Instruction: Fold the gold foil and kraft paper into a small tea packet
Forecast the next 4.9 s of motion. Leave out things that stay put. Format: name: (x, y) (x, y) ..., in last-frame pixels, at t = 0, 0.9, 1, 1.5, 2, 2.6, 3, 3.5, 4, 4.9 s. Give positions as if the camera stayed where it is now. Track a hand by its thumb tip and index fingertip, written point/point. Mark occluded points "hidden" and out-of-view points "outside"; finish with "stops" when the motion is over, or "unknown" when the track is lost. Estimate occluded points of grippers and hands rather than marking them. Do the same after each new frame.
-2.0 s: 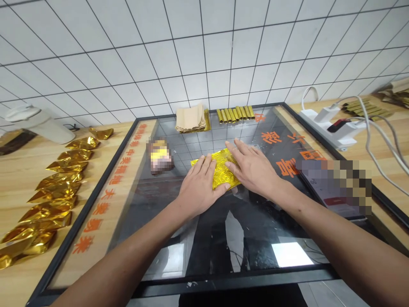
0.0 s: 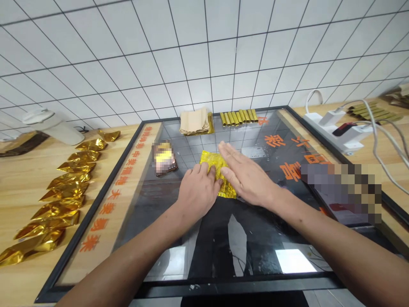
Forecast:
left hand: (219, 180)/(213, 175) (220, 178)/(218, 166) (221, 178)/(217, 167) (219, 178)/(216, 168) (219, 180)/(214, 166) (218, 180)/(215, 169) (220, 180)/(218, 165) (219, 181)/(219, 168) (220, 182)/(219, 168) (202, 167)/(206, 160)
right hand: (221, 171)/(219, 149) (230, 161)/(231, 144) (222, 168)/(222, 146) (222, 172)/(221, 157) (214, 181)/(212, 159) (231, 165)/(231, 151) (215, 181)/(210, 159) (231, 164)/(229, 149) (209, 187)/(209, 164) (232, 165)/(232, 146)

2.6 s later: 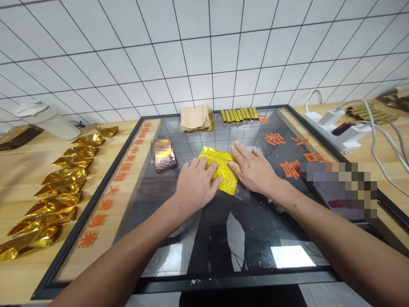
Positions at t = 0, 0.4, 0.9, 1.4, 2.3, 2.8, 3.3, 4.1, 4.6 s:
gold foil sheet with kraft paper back: (218, 169) (217, 166) (219, 169) (217, 166) (219, 177) (216, 153) (222, 159) (225, 162) (226, 183)
left hand: (219, 177)/(215, 167) (220, 178)/(219, 162) (219, 178)/(219, 166) (221, 179)/(220, 166) (203, 164)/(207, 157) (204, 150)/(197, 151) (218, 158)/(211, 154) (217, 156)/(214, 161) (223, 162)/(215, 164)
right hand: (231, 163)/(232, 149) (216, 178)/(211, 156) (231, 161)/(230, 147) (210, 184)/(210, 161) (233, 163)/(233, 144) (232, 149)/(235, 136) (229, 156)/(229, 152) (235, 148)/(239, 150) (224, 163)/(231, 162)

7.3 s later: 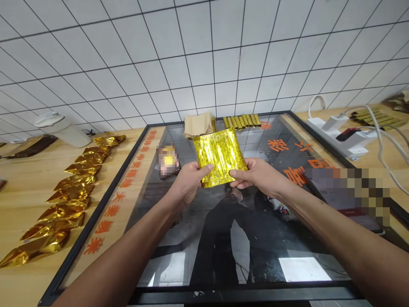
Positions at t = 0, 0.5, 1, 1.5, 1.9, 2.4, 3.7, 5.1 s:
gold foil sheet with kraft paper back: (220, 158) (223, 147) (223, 146) (224, 143) (228, 160) (228, 174) (223, 165) (225, 176)
left hand: (222, 165)/(220, 167) (222, 169)/(222, 174) (219, 166)/(220, 172) (214, 161)/(216, 170) (225, 168)/(223, 171) (222, 166)/(220, 170) (214, 162)/(212, 155) (209, 130)/(207, 129)
right hand: (226, 174)/(229, 171) (228, 167)/(233, 168) (232, 163)/(234, 165) (235, 158)/(237, 163) (232, 168)/(232, 165) (230, 172)/(232, 171) (246, 144)/(240, 141) (230, 170)/(230, 168)

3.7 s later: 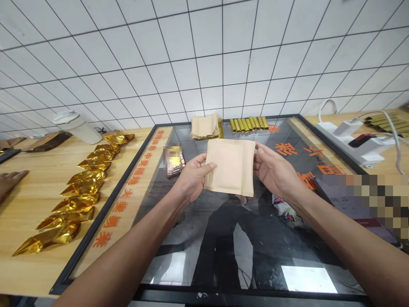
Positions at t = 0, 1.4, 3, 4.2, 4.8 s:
gold foil sheet with kraft paper back: (230, 167) (231, 178) (170, 125) (172, 134) (172, 134)
gold foil sheet with kraft paper back: hidden (205, 121) (111, 127) (225, 174) (229, 189)
left hand: (221, 163)/(218, 156) (216, 131)/(214, 130) (99, 138)/(96, 144) (219, 168)/(218, 168) (220, 171)/(220, 172)
right hand: (254, 147)/(247, 144) (237, 172)/(237, 170) (177, 115)/(182, 108) (233, 172)/(233, 173) (232, 169)/(233, 169)

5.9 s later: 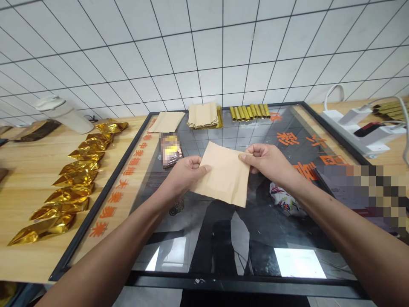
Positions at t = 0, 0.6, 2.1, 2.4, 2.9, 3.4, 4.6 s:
gold foil sheet with kraft paper back: (223, 173) (226, 177) (231, 183) (232, 182) (228, 168) (229, 175) (229, 177)
left hand: (218, 169)/(212, 168) (225, 183)/(222, 189) (236, 196)/(238, 179) (231, 191)/(230, 174) (230, 183)/(223, 170) (220, 182)/(220, 180) (231, 187)/(224, 179)
right hand: (237, 156)/(246, 161) (246, 165)/(251, 170) (233, 166)/(228, 152) (233, 166)/(230, 151) (245, 150)/(245, 132) (218, 184)/(215, 162) (224, 177)/(214, 149)

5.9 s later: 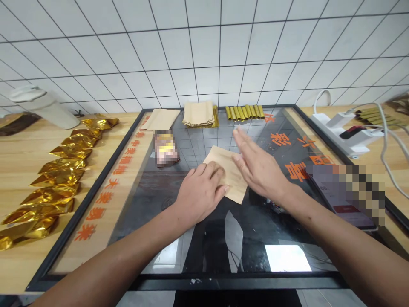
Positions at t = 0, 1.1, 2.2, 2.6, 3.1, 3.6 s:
left hand: (226, 186)/(222, 175) (219, 184)/(219, 183) (218, 181)/(222, 171) stops
right hand: (233, 157)/(231, 132) (242, 152)/(244, 136) (235, 158)/(233, 147) (212, 184)/(206, 154) (223, 167)/(221, 153) (226, 166)/(221, 145)

